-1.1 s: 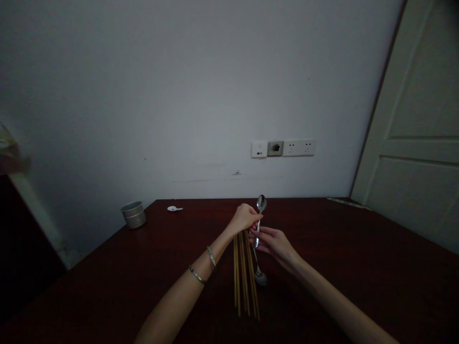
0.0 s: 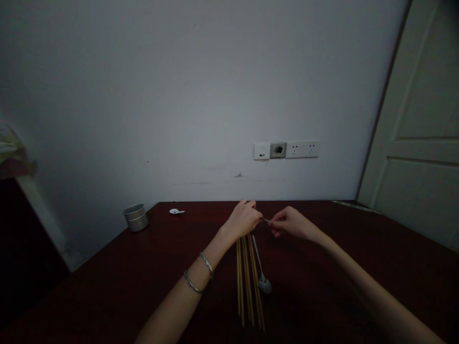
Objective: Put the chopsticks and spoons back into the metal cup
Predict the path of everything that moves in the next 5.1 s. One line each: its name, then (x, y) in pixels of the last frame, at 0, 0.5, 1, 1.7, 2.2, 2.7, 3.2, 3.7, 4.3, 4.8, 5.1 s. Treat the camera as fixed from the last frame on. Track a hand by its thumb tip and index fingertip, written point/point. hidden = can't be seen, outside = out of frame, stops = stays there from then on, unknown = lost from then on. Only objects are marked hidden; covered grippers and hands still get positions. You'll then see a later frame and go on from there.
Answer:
metal spoon: (263, 220) (262, 227) (263, 222) (264, 226) (265, 228) (270, 239) (267, 251) (267, 256) (267, 260) stops
left hand: (262, 220)/(260, 222) (268, 224)/(267, 225) (268, 218)/(266, 220) (268, 221)/(265, 223) (270, 223)/(268, 224) (256, 213)/(256, 221) (237, 212)/(239, 220) (234, 214)/(236, 222) stops
right hand: (268, 224)/(272, 232) (263, 211)/(269, 216) (263, 207)/(264, 207) (261, 209)/(262, 210) (261, 213)/(263, 212) (267, 223)/(268, 224) (260, 234)/(263, 236) (259, 242)/(265, 245) (259, 246)/(265, 247) (259, 245)/(265, 247) (269, 223)/(271, 231)

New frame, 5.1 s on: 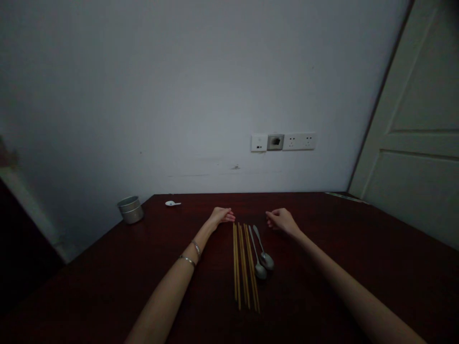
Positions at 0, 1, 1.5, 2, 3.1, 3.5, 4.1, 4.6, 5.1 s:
white ceramic spoon: (172, 204) (172, 204) (172, 204) hidden (242, 197) (248, 212) (251, 223) (256, 225) (268, 232)
left hand: (232, 209)/(233, 215) (193, 203)/(195, 207) (178, 203)/(179, 203) unknown
right hand: (265, 214)/(267, 222) (279, 224)/(275, 221) (278, 223)/(275, 222) (279, 223)/(276, 222) (280, 223)/(275, 221) (280, 223)/(275, 220) (264, 211)/(259, 209) (256, 213)/(253, 213) (266, 221)/(266, 223)

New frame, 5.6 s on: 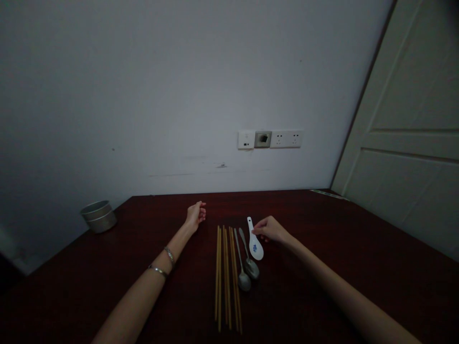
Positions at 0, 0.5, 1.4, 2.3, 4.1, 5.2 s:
metal cup: (99, 217) (99, 217) (99, 217) (99, 217) hidden (230, 203)
left hand: (201, 203)/(205, 204) (197, 205)/(202, 207) (199, 207)/(203, 208) (109, 198)/(78, 191) unknown
right hand: (253, 232)/(254, 235) (253, 236)/(254, 238) (269, 219)/(267, 215) (270, 226)/(271, 219) (270, 224)/(271, 218) (271, 223)/(270, 218)

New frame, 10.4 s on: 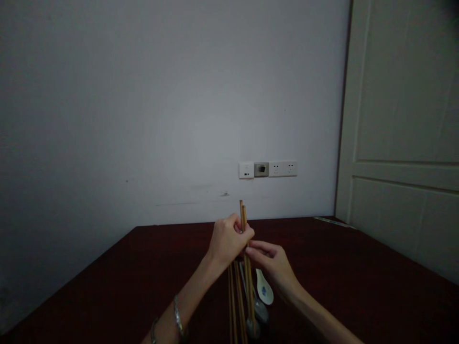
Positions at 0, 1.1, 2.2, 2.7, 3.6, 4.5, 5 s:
pair of wooden chopsticks: (247, 264) (250, 255) stops
left hand: (247, 227)/(242, 234) (249, 219)/(246, 222) (248, 220)/(245, 221) (248, 219)/(245, 221) (249, 222)/(246, 223) stops
right hand: (248, 250)/(243, 244) (248, 242)/(240, 243) stops

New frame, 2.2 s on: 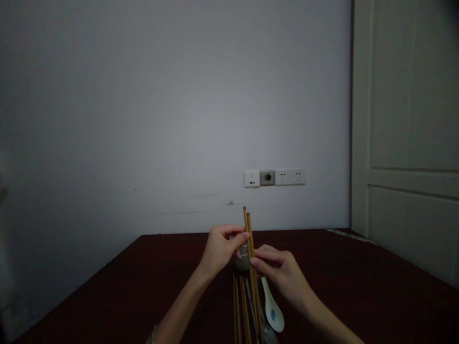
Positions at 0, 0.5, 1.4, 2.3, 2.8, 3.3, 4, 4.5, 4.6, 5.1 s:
pair of wooden chopsticks: (253, 274) (253, 275) (253, 275) (253, 275) (253, 276) (252, 279) (251, 283) stops
left hand: (250, 234)/(248, 235) (251, 234)/(248, 235) (252, 237)/(249, 237) (253, 238)/(250, 240) (253, 239)/(251, 239) (255, 239)/(255, 249) (255, 244)/(256, 250) (257, 250)/(255, 258) stops
right hand: (251, 259)/(244, 262) (251, 258)/(243, 260) (252, 257)/(244, 258) (252, 256)/(245, 260) (251, 256)/(244, 259) (249, 261)/(241, 261) (253, 226)/(248, 216) (251, 230)/(246, 223) stops

